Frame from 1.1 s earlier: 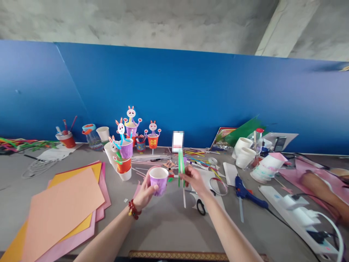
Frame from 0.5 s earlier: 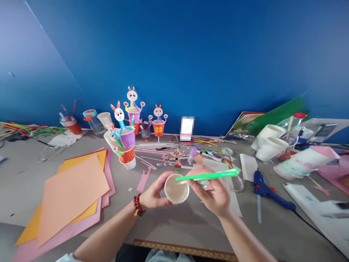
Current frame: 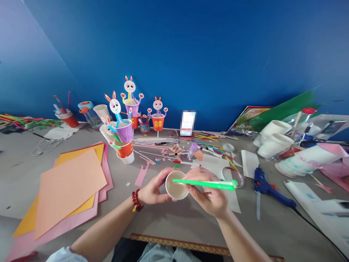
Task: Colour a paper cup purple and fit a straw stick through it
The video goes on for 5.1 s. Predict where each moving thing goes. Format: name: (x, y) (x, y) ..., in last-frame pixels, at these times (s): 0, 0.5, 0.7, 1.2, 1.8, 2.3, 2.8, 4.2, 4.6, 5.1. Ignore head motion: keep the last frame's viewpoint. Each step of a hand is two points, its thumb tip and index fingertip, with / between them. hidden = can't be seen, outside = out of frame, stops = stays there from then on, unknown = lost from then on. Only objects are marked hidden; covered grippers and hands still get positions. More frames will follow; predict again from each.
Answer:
bunch of green and white straws: (206, 184) (203, 197) (204, 196) (197, 182) (201, 191) (200, 191) (197, 186) (193, 179) (191, 168) (188, 167)
left hand: (174, 203)/(177, 171) (174, 201)/(177, 170) (175, 202)/(177, 170) (174, 202)/(176, 169) (175, 204)/(177, 172) (175, 205)/(178, 172) (174, 203)/(178, 171) (178, 200)/(184, 174) (174, 190)/(176, 167) (177, 194)/(179, 167)
right hand: (188, 183)/(186, 182) (186, 191)/(184, 189) (186, 191)/(184, 189) (183, 184)/(180, 172) (183, 188)/(178, 190) (182, 188)/(178, 190) (182, 186)/(178, 189) (178, 183)/(178, 186) (183, 174)/(178, 169) (183, 172)/(182, 175)

